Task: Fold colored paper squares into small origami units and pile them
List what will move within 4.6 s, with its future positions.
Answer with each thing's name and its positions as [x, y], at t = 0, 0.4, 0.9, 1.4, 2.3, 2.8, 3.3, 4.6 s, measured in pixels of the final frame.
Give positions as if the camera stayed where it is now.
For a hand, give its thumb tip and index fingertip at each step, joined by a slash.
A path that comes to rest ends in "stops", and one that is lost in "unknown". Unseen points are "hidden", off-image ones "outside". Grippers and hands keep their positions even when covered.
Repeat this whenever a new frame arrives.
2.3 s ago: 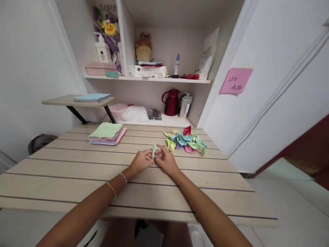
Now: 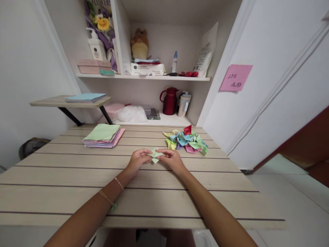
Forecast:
light green folded origami unit: [155, 156] [156, 157] [155, 154] [156, 150] [155, 153] [154, 155] [158, 159] [156, 157]

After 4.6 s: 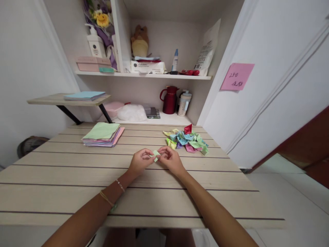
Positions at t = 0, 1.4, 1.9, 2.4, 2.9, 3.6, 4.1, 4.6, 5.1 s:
light green folded origami unit: [156, 156] [155, 156] [155, 156] [155, 158] [153, 158] [154, 159] [153, 160] [152, 163] [152, 164]
left hand: [156, 158]/[153, 157] [153, 161]/[156, 157] [153, 160]/[155, 156] [153, 158]/[153, 155] [155, 162]/[156, 153] [154, 162]/[159, 157] [154, 164]/[157, 157] [153, 168]/[156, 163] [153, 169]/[153, 165]
right hand: [158, 156]/[158, 153] [160, 158]/[159, 153] [161, 157]/[159, 154] [157, 159]/[156, 157] [159, 159]/[157, 158] [159, 160]/[158, 160] [158, 161]/[156, 161] [156, 166]/[155, 164] [156, 167]/[154, 165]

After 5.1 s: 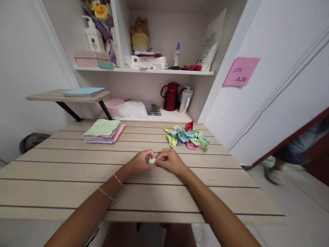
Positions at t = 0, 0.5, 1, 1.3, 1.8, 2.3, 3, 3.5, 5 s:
light green folded origami unit: [152, 161] [153, 160] [154, 159] [155, 159] [154, 157] [154, 159] [154, 150] [155, 149] hidden
left hand: [154, 166]/[153, 162] [157, 161]/[150, 158] [153, 157]/[151, 155] [156, 168]/[154, 156] [156, 161]/[149, 153] [156, 159]/[150, 152] [152, 149]/[150, 147] [150, 147]/[149, 145] [109, 136]/[107, 137]
right hand: [156, 164]/[155, 162] [156, 164]/[155, 164] [158, 160]/[156, 160] [159, 159]/[157, 158] [159, 159]/[157, 159] [159, 161]/[157, 160] [162, 151]/[162, 145] [163, 150]/[161, 146] [179, 139]/[178, 139]

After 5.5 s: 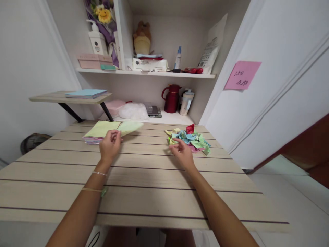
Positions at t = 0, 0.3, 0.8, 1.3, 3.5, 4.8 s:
light green paper square: [129, 128] [132, 138] [89, 115] [99, 120] hidden hidden
pale yellow paper square: [101, 129] [101, 129] [101, 129] [101, 129] [158, 149] [155, 152]
left hand: [120, 135]/[119, 132] [124, 137]/[124, 132] [103, 133]/[103, 130] [108, 137]/[110, 136] [144, 153]/[148, 152] [151, 152]/[152, 148]
right hand: [172, 147]/[173, 140] [166, 152]/[166, 143] [167, 153]/[165, 146] [166, 154]/[164, 149] [168, 155]/[176, 134] [161, 156]/[161, 146]

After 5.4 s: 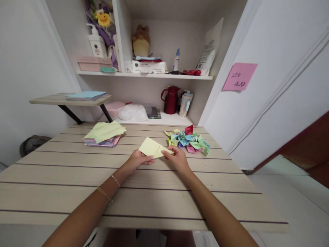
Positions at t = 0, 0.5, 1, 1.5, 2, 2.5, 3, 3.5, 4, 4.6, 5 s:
pale yellow paper square: [154, 148] [154, 149] [157, 151] [163, 153] [156, 151] [161, 158] [161, 162] [154, 154] [155, 156] [151, 153] [152, 153]
left hand: [154, 158]/[154, 154] [158, 166]/[158, 161] [150, 152]/[147, 144] [150, 153]/[145, 140] [148, 150]/[146, 142] [151, 153]/[152, 150] [155, 162]/[155, 158] [154, 158]/[154, 151] [156, 159]/[154, 150] [158, 159]/[158, 158] [159, 159]/[158, 158]
right hand: [163, 152]/[165, 152] [159, 156]/[161, 154] [163, 155]/[166, 147] [163, 156]/[165, 154] [166, 154]/[161, 154] [164, 153]/[161, 152] [165, 155]/[161, 155] [160, 163]/[156, 152] [159, 157]/[157, 150] [157, 160]/[154, 148] [159, 159]/[156, 150]

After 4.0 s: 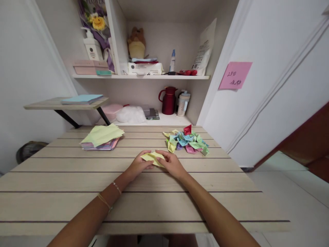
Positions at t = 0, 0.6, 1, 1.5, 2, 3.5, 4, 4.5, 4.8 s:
pale yellow paper square: [154, 158] [149, 155] [150, 156] [150, 160] [157, 159] [155, 154] [156, 155] [157, 157] [159, 155]
left hand: [154, 161]/[152, 153] [157, 161]/[157, 160] [158, 161]/[157, 160] [158, 162]/[158, 155] [152, 159]/[152, 154] [148, 153]/[145, 149] [148, 155]/[148, 152] [151, 158]/[148, 155] [151, 158]/[150, 149]
right hand: [158, 159]/[155, 152] [156, 162]/[153, 150] [158, 162]/[154, 152] [156, 165]/[154, 157] [163, 158]/[156, 153] [160, 159]/[160, 151] [162, 157]/[160, 151] [162, 156]/[161, 152] [165, 152]/[165, 148]

